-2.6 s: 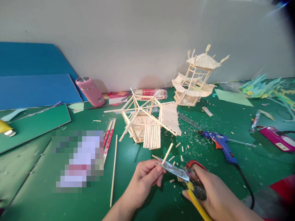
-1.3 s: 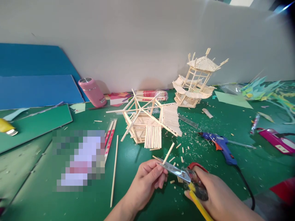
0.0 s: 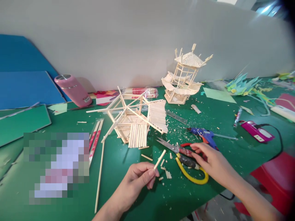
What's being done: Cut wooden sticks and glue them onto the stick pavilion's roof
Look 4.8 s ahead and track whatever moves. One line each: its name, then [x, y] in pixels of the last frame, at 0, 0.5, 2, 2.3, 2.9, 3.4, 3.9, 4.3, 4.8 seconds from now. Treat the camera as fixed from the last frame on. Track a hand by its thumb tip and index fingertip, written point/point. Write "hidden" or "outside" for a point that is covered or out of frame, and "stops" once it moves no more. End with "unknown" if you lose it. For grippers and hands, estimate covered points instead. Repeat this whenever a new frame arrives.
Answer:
scissors with red and yellow handles: [181, 154] [191, 163] [162, 168] [173, 167] [193, 151] stops
short wooden stick: [159, 161] [187, 165] [160, 121] [174, 125] [167, 151] [168, 175] [162, 175] [164, 168] [161, 160]
left hand: [155, 170]/[160, 178] [183, 176]/[189, 183] [161, 146]/[170, 154] [172, 148]/[183, 153] [165, 165]/[170, 178] [166, 175]/[168, 193] [163, 166]/[171, 174] [166, 168]/[171, 177] [161, 161]/[166, 170]
right hand: [195, 152]/[191, 148] [205, 166]/[198, 158] [196, 178]/[188, 164] [183, 185]/[184, 159] [199, 162]/[202, 152] [178, 176]/[170, 170] [164, 170]/[162, 185] [168, 162]/[167, 169] [197, 146]/[195, 142]

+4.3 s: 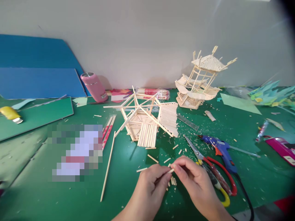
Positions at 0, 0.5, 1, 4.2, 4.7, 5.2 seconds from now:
short wooden stick: [170, 171] [167, 163] [162, 164] [163, 170] [163, 170] [158, 171]
left hand: [173, 173]/[177, 183] [168, 164]/[172, 174] [165, 171]/[167, 172] [157, 180]/[160, 181] [155, 177]/[160, 182] [158, 170]/[159, 184]
right hand: [175, 167]/[173, 173] [208, 155]/[207, 151] [221, 158]/[226, 156] unknown

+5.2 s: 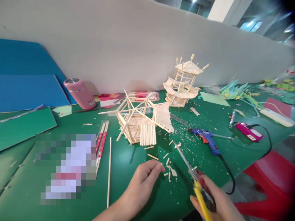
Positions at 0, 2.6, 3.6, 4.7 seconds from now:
scissors with red and yellow handles: hidden [186, 186] [190, 152] [190, 152]
left hand: [161, 165]/[164, 177] [161, 167]/[165, 177] [167, 170]/[170, 176] [160, 164]/[163, 176]

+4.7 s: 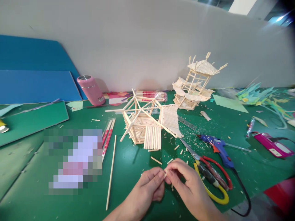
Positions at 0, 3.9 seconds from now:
blue hot glue gun: [218, 144] [195, 148]
short wooden stick: [165, 175] [164, 165]
left hand: [164, 170]/[166, 184] [166, 161]/[167, 165]
right hand: [171, 170]/[168, 175] [199, 155]/[196, 145]

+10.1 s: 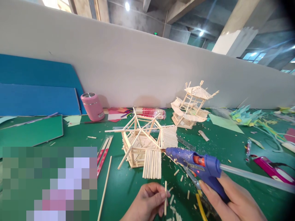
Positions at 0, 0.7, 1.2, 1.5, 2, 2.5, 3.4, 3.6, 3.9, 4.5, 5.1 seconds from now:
blue hot glue gun: hidden [232, 164] [227, 167] [229, 169] stops
short wooden stick: [165, 197] [168, 196] [168, 190] [170, 193] [168, 171] [164, 166] [163, 165] stops
left hand: [167, 192]/[169, 197] [169, 189]/[171, 196] [169, 181]/[173, 188] [172, 187]/[174, 192] [166, 190]/[167, 186] [162, 187]/[162, 181] [158, 177]/[160, 186] [158, 175]/[160, 185] [160, 176]/[161, 185] [159, 175]/[161, 183] [159, 175]/[161, 182]

